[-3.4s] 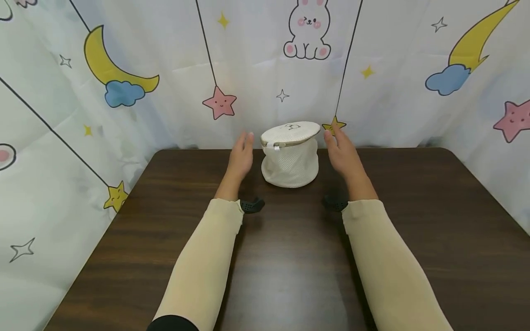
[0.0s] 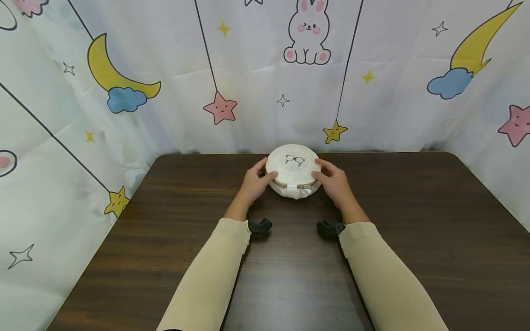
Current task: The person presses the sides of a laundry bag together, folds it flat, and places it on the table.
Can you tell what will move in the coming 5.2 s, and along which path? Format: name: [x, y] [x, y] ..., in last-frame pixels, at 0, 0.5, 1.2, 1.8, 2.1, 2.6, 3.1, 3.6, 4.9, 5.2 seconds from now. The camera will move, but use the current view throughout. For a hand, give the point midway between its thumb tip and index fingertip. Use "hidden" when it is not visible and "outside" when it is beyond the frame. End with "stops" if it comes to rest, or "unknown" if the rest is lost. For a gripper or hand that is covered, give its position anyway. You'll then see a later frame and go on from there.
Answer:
left hand: [274, 164] [277, 164] [285, 173] [293, 176] [288, 174] [282, 169] [283, 173] [269, 167] [276, 163] [278, 165]
right hand: [316, 165] [315, 165] [308, 172] [312, 170] [312, 170] [307, 173] [312, 172] [313, 176] [315, 166] [314, 166]

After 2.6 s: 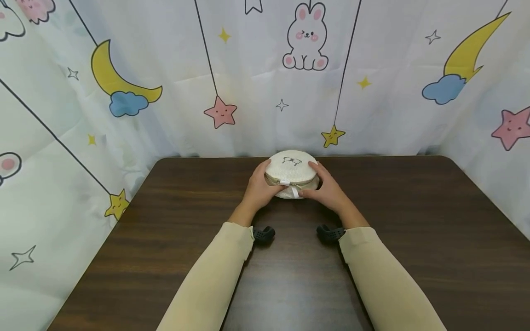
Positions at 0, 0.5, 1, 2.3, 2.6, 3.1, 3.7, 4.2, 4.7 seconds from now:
left hand: [281, 172] [282, 176] [268, 170] [275, 166] [277, 167] [286, 173] [287, 179] [288, 187] [286, 183]

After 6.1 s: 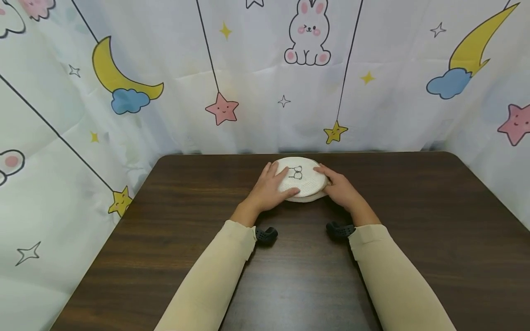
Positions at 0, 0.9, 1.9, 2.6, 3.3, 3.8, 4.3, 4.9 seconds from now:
right hand: [320, 177] [315, 176] [319, 184] [314, 187] [321, 185] [315, 189] [321, 186] [317, 185]

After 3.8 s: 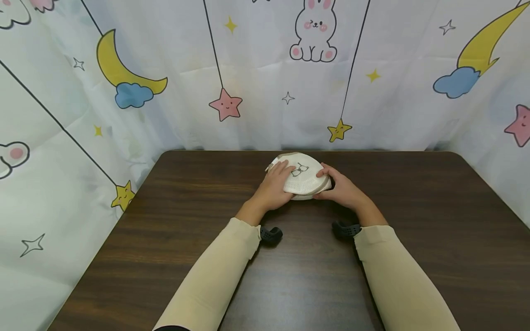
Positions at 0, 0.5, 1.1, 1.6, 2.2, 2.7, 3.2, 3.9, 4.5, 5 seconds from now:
right hand: [318, 187] [324, 184] [320, 183] [320, 178] [317, 179] [314, 174] [312, 177] [319, 171] [315, 173] [314, 176]

